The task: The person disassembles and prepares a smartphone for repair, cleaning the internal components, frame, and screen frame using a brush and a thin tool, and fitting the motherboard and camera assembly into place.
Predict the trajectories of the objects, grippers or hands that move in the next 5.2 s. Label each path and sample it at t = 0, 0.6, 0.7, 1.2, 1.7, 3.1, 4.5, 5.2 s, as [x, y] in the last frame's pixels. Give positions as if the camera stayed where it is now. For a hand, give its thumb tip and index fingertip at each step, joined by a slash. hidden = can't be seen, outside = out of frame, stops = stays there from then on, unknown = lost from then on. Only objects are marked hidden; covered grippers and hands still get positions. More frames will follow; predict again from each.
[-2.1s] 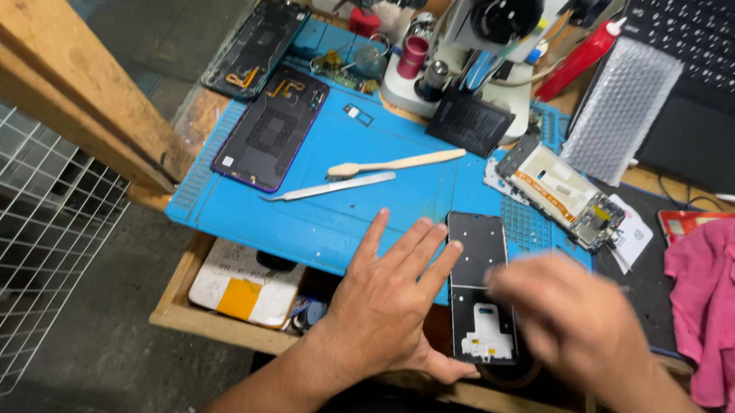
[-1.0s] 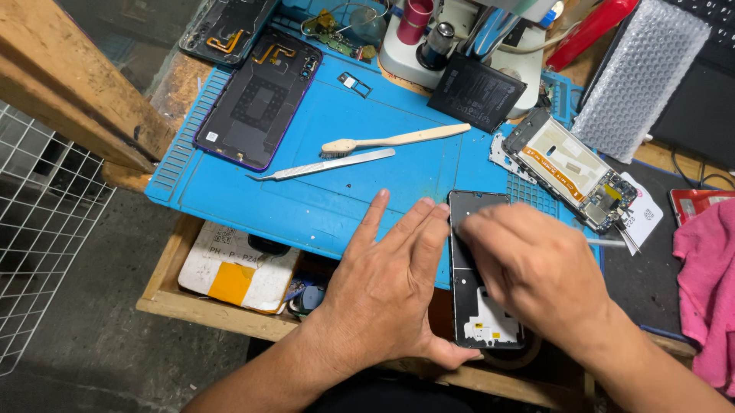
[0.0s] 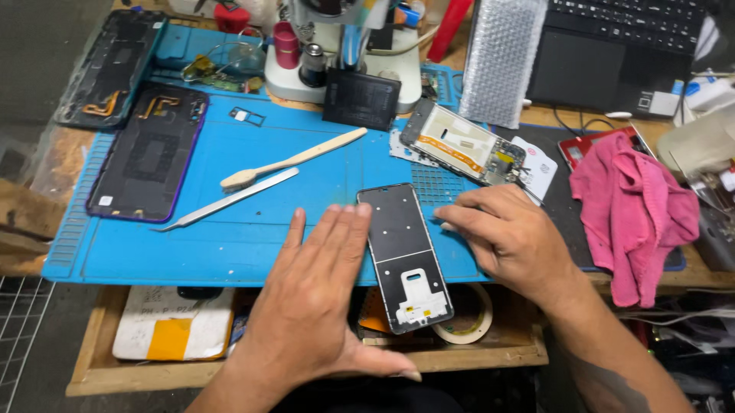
black phone mid-frame: [404, 257] [402, 243] [403, 243] [393, 263] [368, 268] [353, 268] [347, 271] [351, 265]
cream toothbrush: [294, 159] [294, 159] [294, 159] [303, 158] [414, 89] [473, 235] [344, 205] [500, 256]
left hand: [410, 368]/[356, 217] [492, 304]/[447, 234] [478, 298]/[457, 239] [377, 338]/[399, 271] [375, 316]/[368, 240] [385, 307]/[386, 282] [378, 311]/[388, 292] [364, 306]/[374, 274]
right hand: [458, 231]/[441, 211] [592, 200]/[629, 174] [583, 200]/[607, 177] [336, 158]/[320, 143] [464, 99]/[467, 84] [494, 240]/[510, 234] [364, 216]/[390, 214] [514, 268]/[522, 265]

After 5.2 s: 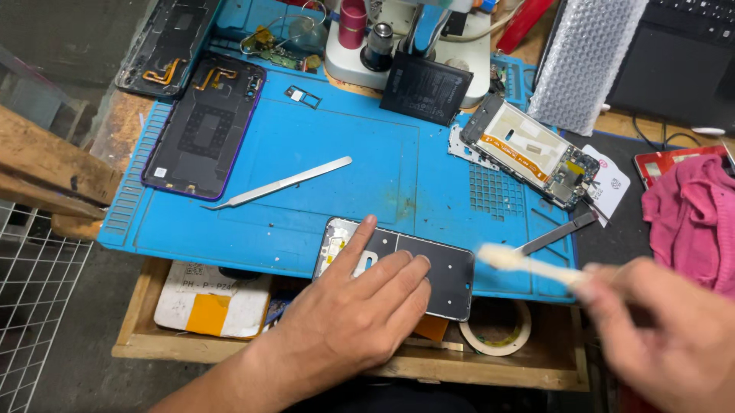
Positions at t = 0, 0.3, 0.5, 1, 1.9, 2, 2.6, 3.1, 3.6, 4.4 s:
black phone mid-frame: [395, 267] [408, 264] [407, 258] [408, 259] [408, 257] [411, 254] [417, 267] [405, 253] [382, 256] [367, 205]
cream toothbrush: [557, 273] [613, 253] [568, 285] [548, 312] [540, 324] [605, 264] [562, 216] stops
thin metal scraper tool: [554, 235] [554, 235] [554, 235] [554, 235] [554, 235] [554, 235] [554, 235] [554, 235] [540, 247] [471, 182]
left hand: [406, 312]/[419, 280] [422, 310]/[427, 261] [424, 308]/[427, 222] [420, 306]/[414, 219] [420, 301]/[413, 216] [421, 296]/[416, 218] [429, 316]/[422, 227] [415, 299]/[408, 209] [357, 306]/[343, 182] [384, 259]/[348, 148]
right hand: [569, 287]/[579, 285] [629, 280]/[635, 256] [599, 305]/[596, 273] [593, 342]/[554, 298] [588, 348]/[555, 313] [624, 291]/[614, 260] [482, 326]/[479, 297] [571, 286]/[593, 290] [537, 256]/[540, 234] [432, 192]/[424, 172]

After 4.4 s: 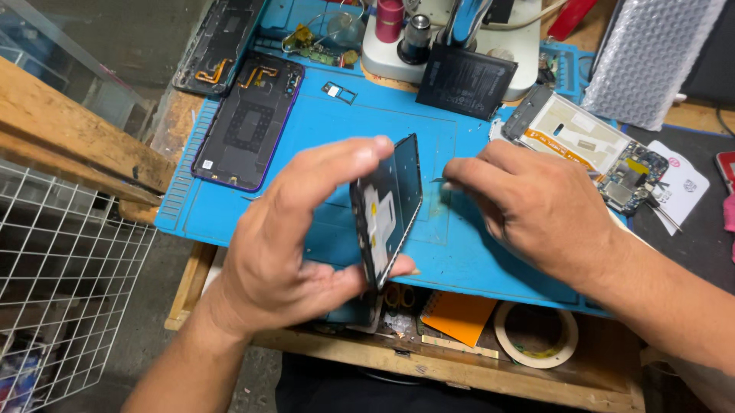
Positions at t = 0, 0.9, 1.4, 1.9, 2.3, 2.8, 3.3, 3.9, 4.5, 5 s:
black phone mid-frame: [388, 210] [387, 141] [384, 146] [382, 179] [379, 171] [385, 184] [400, 234] [418, 264] stops
left hand: [406, 264]/[368, 155] [408, 215]/[375, 67] [413, 217]/[371, 79] [394, 235]/[366, 114] [402, 231]/[364, 103] [399, 233]/[371, 116] [414, 290]/[402, 258] [415, 324]/[422, 323] [412, 319]/[418, 318] [409, 321]/[416, 318]
right hand: [463, 196]/[455, 175] [440, 200]/[442, 182] [442, 219]/[436, 195] [438, 203]/[437, 183] [439, 213]/[434, 194] [437, 205]/[434, 188] [438, 214]/[436, 197] [433, 212]/[435, 195] [433, 212]/[432, 195] [431, 219]/[432, 201]

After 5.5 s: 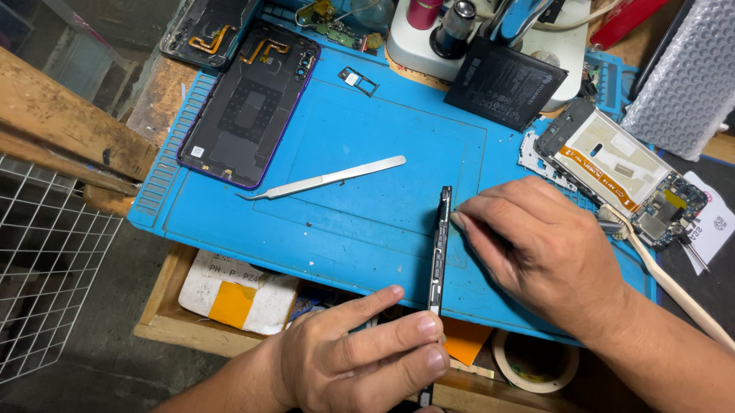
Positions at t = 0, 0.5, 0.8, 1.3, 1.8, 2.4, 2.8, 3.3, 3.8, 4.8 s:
thin metal scraper tool: [540, 220] [536, 220] [538, 220] [540, 222] [545, 235] [552, 325] [563, 280] [550, 234] [546, 236] [551, 401]
left hand: [438, 376]/[435, 360] [442, 401]/[433, 359] [444, 404]/[438, 361] [439, 401]/[435, 363] [444, 405]/[442, 366] [424, 406]/outside [425, 405]/outside [426, 402]/outside [423, 406]/outside [428, 398]/outside
right hand: [459, 225]/[464, 210] [461, 225]/[467, 210] [461, 226]/[464, 210] [460, 228]/[463, 209] [460, 253]/[460, 229] [457, 356]/[452, 312] [476, 281]/[482, 264] [458, 228]/[468, 220] [456, 228]/[465, 218] [452, 401]/[456, 378]

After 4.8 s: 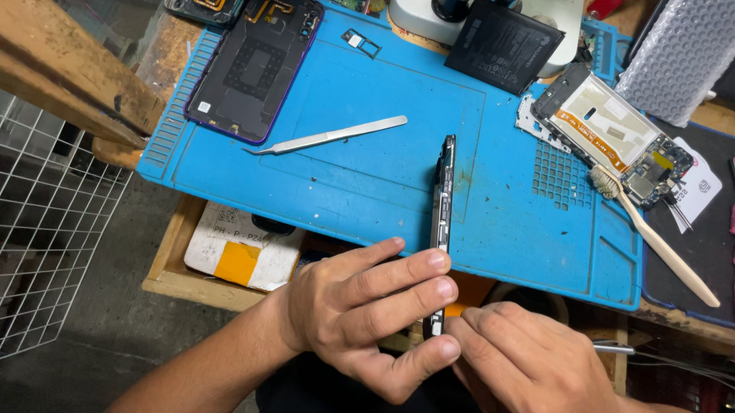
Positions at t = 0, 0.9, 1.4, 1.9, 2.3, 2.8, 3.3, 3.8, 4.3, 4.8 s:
black phone mid-frame: [441, 237] [613, 126] [446, 113] [427, 91] [430, 91] [431, 90] [429, 93] [433, 108] [435, 141] [418, 119]
thin metal scraper tool: [546, 336] hidden hidden [537, 158] [533, 161] [539, 166] [543, 160] [538, 173] [532, 192] [536, 175]
left hand: [430, 334]/[448, 351] [434, 223]/[552, 331] [472, 152]/[451, 21] [454, 84]/[455, 84] [459, 80]/[458, 87] [457, 85]/[455, 85] [445, 144]/[433, 21] [447, 207]/[422, 36] [447, 263]/[418, 80] [447, 235]/[382, 49]
right hand: [452, 342]/[456, 320] [663, 112]/[602, 46] [533, 109]/[538, 39] [456, 170]/[464, 155] [457, 170]/[461, 155] [458, 183]/[461, 169] [475, 167]/[482, 155] [456, 188]/[462, 168] [453, 212]/[454, 192] [472, 192]/[473, 169]

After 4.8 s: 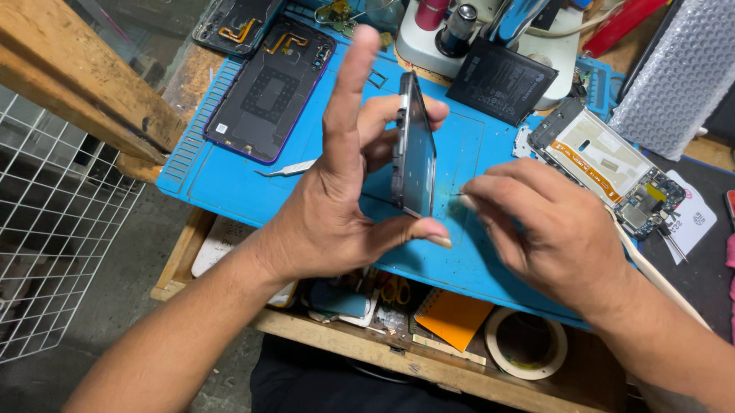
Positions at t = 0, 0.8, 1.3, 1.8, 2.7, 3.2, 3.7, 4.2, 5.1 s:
black phone mid-frame: [415, 146] [429, 136] [427, 148] [420, 157] [431, 147] [421, 134] [426, 146] [411, 143] [415, 155]
thin metal scraper tool: [528, 200] [528, 193] [524, 194] [525, 198] [528, 203] [518, 190] [520, 191] [522, 183] [525, 170]
left hand: [442, 253]/[382, 86] [429, 219]/[442, 122] [422, 227]/[442, 137] [431, 231]/[447, 143] [432, 228]/[450, 141] [427, 223]/[428, 133] [426, 226]/[438, 145] [427, 229]/[423, 137] [426, 227]/[446, 143]
right hand: [468, 214]/[469, 193] [453, 207]/[456, 188] [456, 210]/[456, 189] [456, 212]/[458, 193] [455, 227]/[449, 206] [454, 202]/[454, 181] [454, 201]/[452, 179] [462, 198]/[462, 178] [467, 182]/[456, 163]

